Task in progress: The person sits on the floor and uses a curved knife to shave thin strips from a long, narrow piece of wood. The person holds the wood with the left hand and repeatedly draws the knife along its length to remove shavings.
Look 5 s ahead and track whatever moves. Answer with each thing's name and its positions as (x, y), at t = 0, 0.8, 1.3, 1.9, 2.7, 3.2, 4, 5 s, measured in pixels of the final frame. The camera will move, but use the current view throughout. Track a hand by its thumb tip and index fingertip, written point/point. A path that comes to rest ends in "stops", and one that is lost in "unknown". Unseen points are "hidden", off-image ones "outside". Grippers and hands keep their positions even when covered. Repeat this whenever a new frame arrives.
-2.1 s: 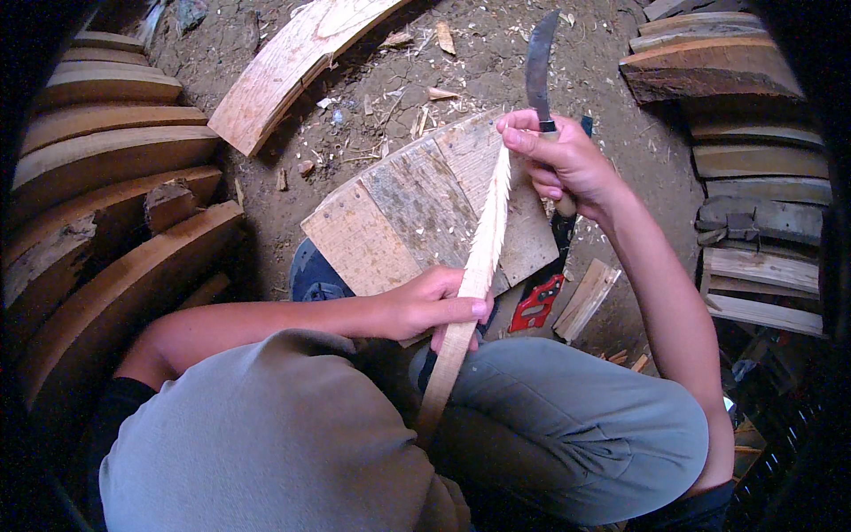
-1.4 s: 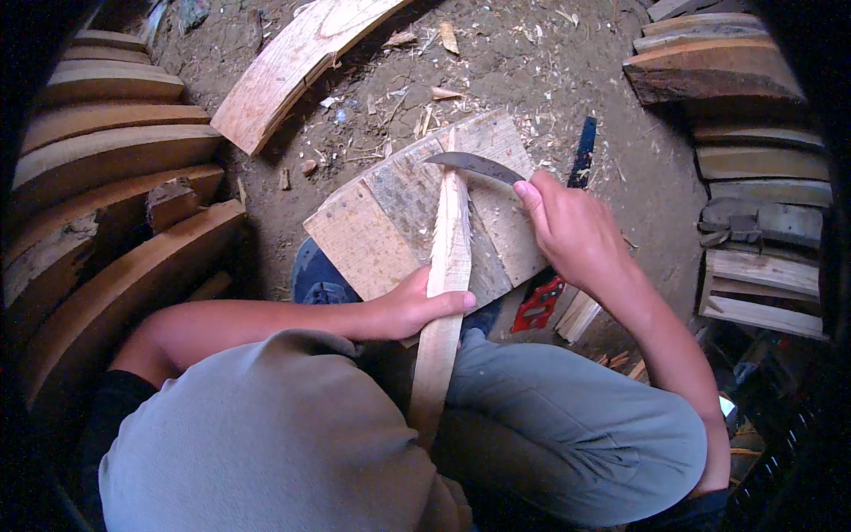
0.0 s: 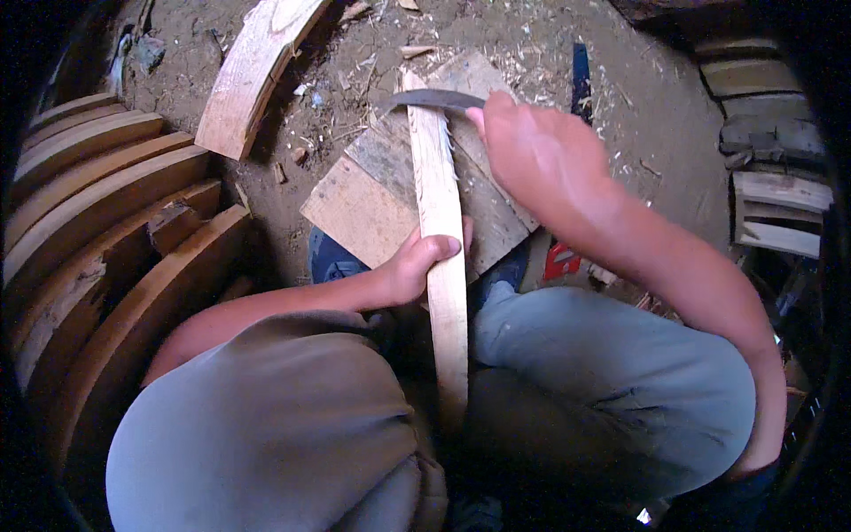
long narrow pointed wood piece: (444, 253) (510, 314) (515, 314) (514, 310) (515, 315) stops
curved knife with wooden handle: (479, 105) (517, 135) (520, 142) (527, 153) (520, 145) (526, 158) (524, 157) (513, 145)
left hand: (456, 251)/(462, 256) (530, 294)/(515, 326) (529, 319)/(499, 343) (533, 310)/(496, 332) (536, 318)/(498, 337) (533, 316)/(492, 333) (537, 312)/(499, 334) (536, 314)/(499, 336)
right hand: (480, 121)/(509, 134) (526, 138)/(550, 148) (520, 151)/(553, 160) (538, 160)/(570, 172) (535, 158)/(557, 169) (535, 166)/(576, 186) (539, 184)/(557, 193) (507, 154)/(537, 153)

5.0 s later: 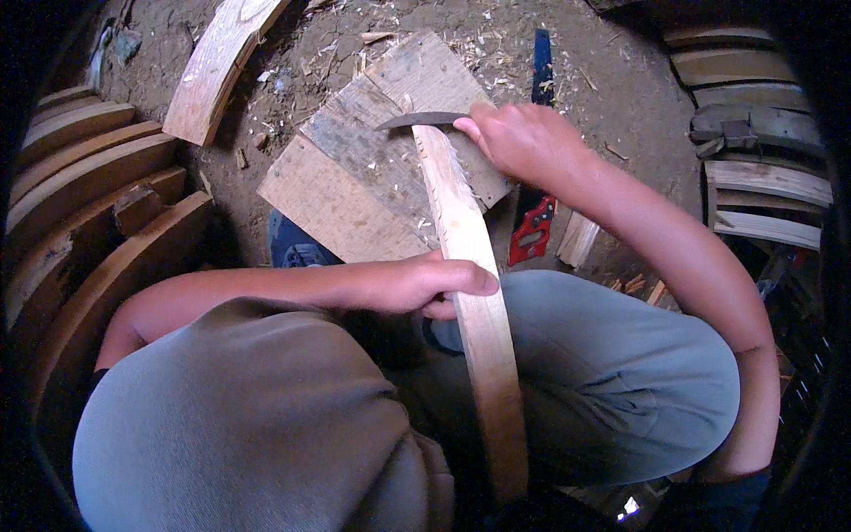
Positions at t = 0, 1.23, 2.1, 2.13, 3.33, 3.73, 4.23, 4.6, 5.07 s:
long narrow pointed wood piece: (476, 286) (480, 295) (494, 297) (495, 297) (498, 292) (485, 277) (481, 225) (469, 167) (487, 112)
curved knife with wooden handle: (465, 120) (469, 123) (465, 83) (465, 85) (458, 77) (473, 67) (454, 23) (522, 3) outside
left hand: (493, 282)/(456, 308) (498, 302)/(457, 324) (515, 317)/(467, 329) (516, 318)/(467, 330) (518, 323)/(488, 342) (509, 310)/(494, 329) (506, 232)/(518, 254) (502, 95)/(517, 138) (528, 130)/(508, 144)
right hand: (459, 127)/(491, 128) (468, 126)/(502, 146) (441, 102)/(472, 114) (441, 103)/(472, 114) (435, 84)/(463, 110) (452, 80)/(454, 103) (428, 33)/(457, 44) outside outside

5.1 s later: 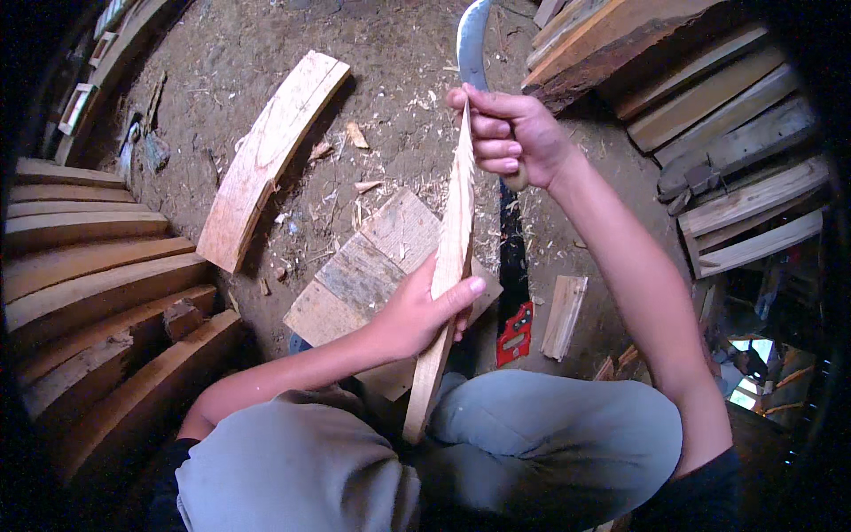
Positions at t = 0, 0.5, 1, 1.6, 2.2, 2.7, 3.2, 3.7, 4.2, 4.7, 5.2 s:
long narrow pointed wood piece: (451, 266) (440, 284) (429, 286) (419, 288) (382, 296) (382, 315) (384, 327) (388, 330) (385, 334) (397, 332) (404, 339)
curved knife with wooden handle: (476, 90) (481, 108) (478, 121) (495, 138) (456, 181) (432, 206) (424, 218) (420, 212) (436, 166) (434, 218) (446, 205)
left hand: (479, 279)/(469, 286) (468, 281)/(464, 272) (443, 270)/(452, 277) (428, 273)/(430, 269) (397, 272)/(389, 277) (396, 287)/(383, 285) (395, 290)/(391, 292) (397, 285)/(392, 290) (397, 293)/(394, 298) (409, 291)/(405, 294) (416, 305)/(402, 300)
right hand: (474, 84)/(454, 103) (456, 121)/(453, 126) (450, 124)/(444, 136) (470, 138)/(463, 153) (463, 186)/(467, 204) (435, 212)/(447, 224) (419, 228)/(436, 236) (415, 219)/(437, 226) (448, 191)/(452, 191) (441, 224)/(451, 230) (449, 212)/(468, 226)

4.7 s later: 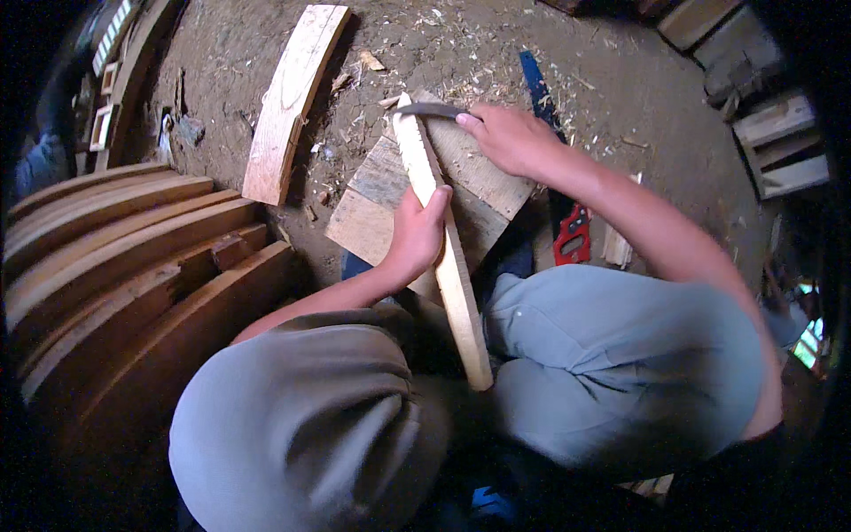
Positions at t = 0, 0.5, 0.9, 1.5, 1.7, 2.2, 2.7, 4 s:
long narrow pointed wood piece: (441, 233) (452, 241) (453, 242) (455, 243) (454, 244) (455, 245) (445, 247) (391, 157)
curved knife with wooden handle: (461, 114) (470, 100) (466, 109) (480, 116) (478, 117) (477, 112) (496, 116) (481, 9)
left hand: (447, 188)/(447, 194) (458, 202)/(448, 204) (461, 206)/(448, 204) (464, 212)/(445, 206) (463, 213)/(444, 204) (463, 211)/(443, 208) (454, 225)/(441, 215) (393, 121)/(389, 116)
right hand: (466, 117)/(484, 126) (472, 104)/(500, 120) (470, 114)/(498, 127) (481, 118)/(507, 138) (481, 121)/(508, 140) (472, 122)/(502, 133) (462, 93)/(480, 126) outside/(462, 1)

